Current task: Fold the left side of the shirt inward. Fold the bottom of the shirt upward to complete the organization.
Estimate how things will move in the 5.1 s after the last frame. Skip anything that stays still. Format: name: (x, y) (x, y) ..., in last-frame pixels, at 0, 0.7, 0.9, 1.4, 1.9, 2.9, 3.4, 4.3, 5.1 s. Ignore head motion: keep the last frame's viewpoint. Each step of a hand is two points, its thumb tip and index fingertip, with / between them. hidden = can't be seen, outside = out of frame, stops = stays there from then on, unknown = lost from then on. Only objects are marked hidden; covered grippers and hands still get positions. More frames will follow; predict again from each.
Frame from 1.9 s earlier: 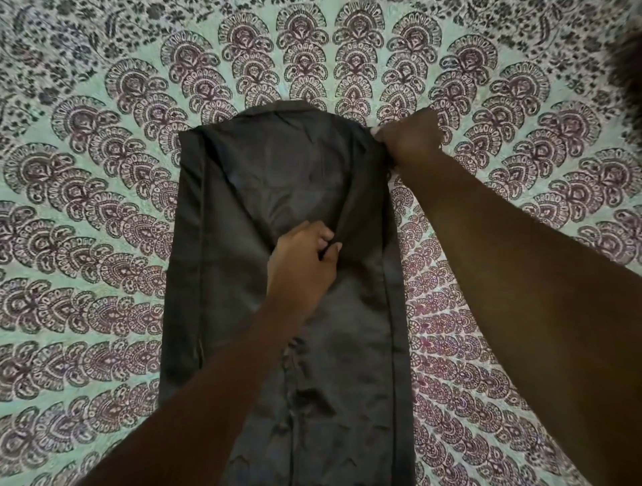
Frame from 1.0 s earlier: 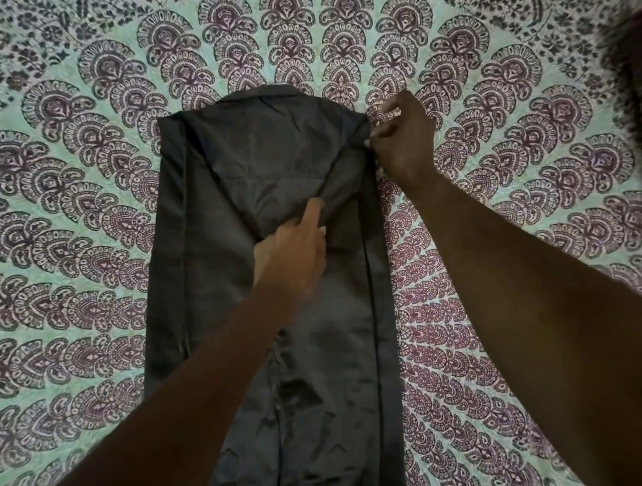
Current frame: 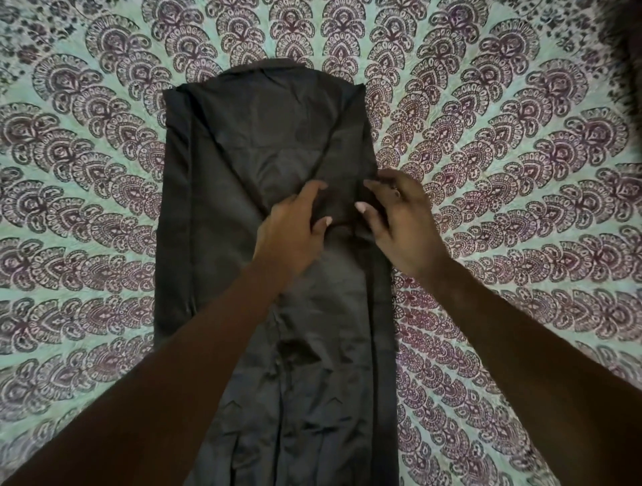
dark brown button-up shirt: (274, 296) (277, 327) (275, 334) (276, 339) (276, 338) (273, 336) (268, 333) (272, 338) (265, 289)
left hand: (329, 214)/(322, 185) (316, 309)/(320, 269) (313, 330)/(313, 293) (314, 416)/(284, 358) (306, 464)/(301, 421) outside/(291, 422) outside/(287, 463) outside (177, 349)/(185, 355)
right hand: (363, 201)/(371, 183) (348, 325)/(369, 284) (354, 353)/(379, 303) (346, 427)/(390, 369) outside/(382, 436) (333, 399)/(321, 347) (321, 465)/(323, 409) outside (364, 343)/(363, 332)

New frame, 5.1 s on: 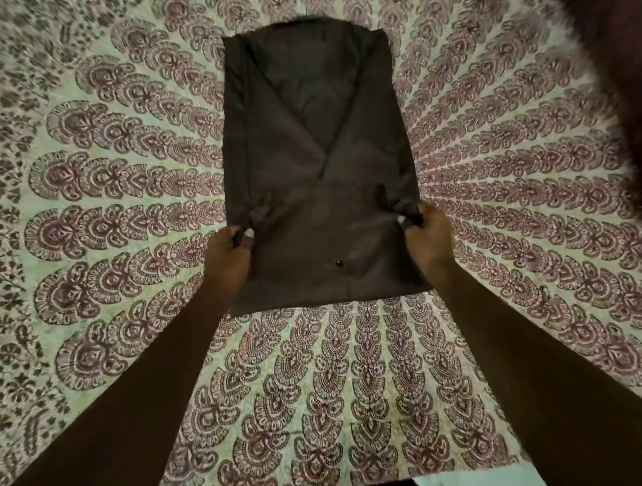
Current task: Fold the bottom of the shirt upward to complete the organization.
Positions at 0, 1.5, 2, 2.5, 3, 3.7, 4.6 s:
dark brown button-up shirt: (321, 175) (322, 164) (323, 123) (315, 87) (313, 81) (313, 92) (325, 58)
left hand: (251, 230)/(256, 240) (277, 318)/(268, 276) (252, 211)/(257, 204) (227, 30)/(234, 16) (299, 87)/(284, 61) (312, 107)/(282, 50) (304, 92)/(296, 82)
right hand: (402, 218)/(399, 213) (398, 283)/(395, 242) (413, 198)/(409, 187) (391, 8)/(384, 5) (347, 29)/(349, 5) (312, 84)/(309, 50) (224, 36)/(263, 53)

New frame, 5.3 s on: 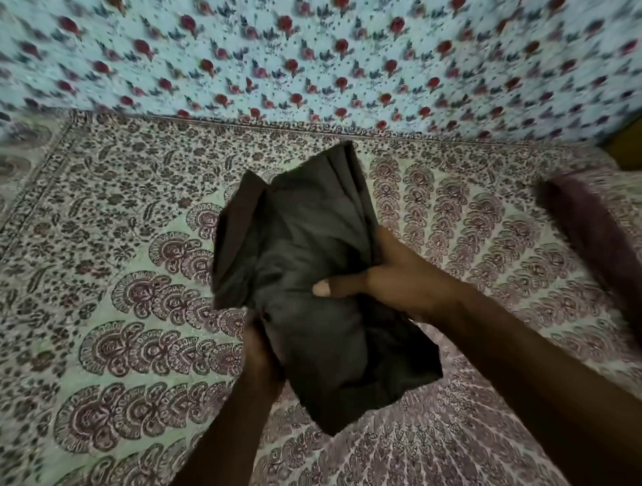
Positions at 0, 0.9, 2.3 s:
dark brown button-up shirt: (316, 291) outside outside
left hand: (270, 294)/(293, 295) outside outside
right hand: (319, 291)/(314, 244) outside outside

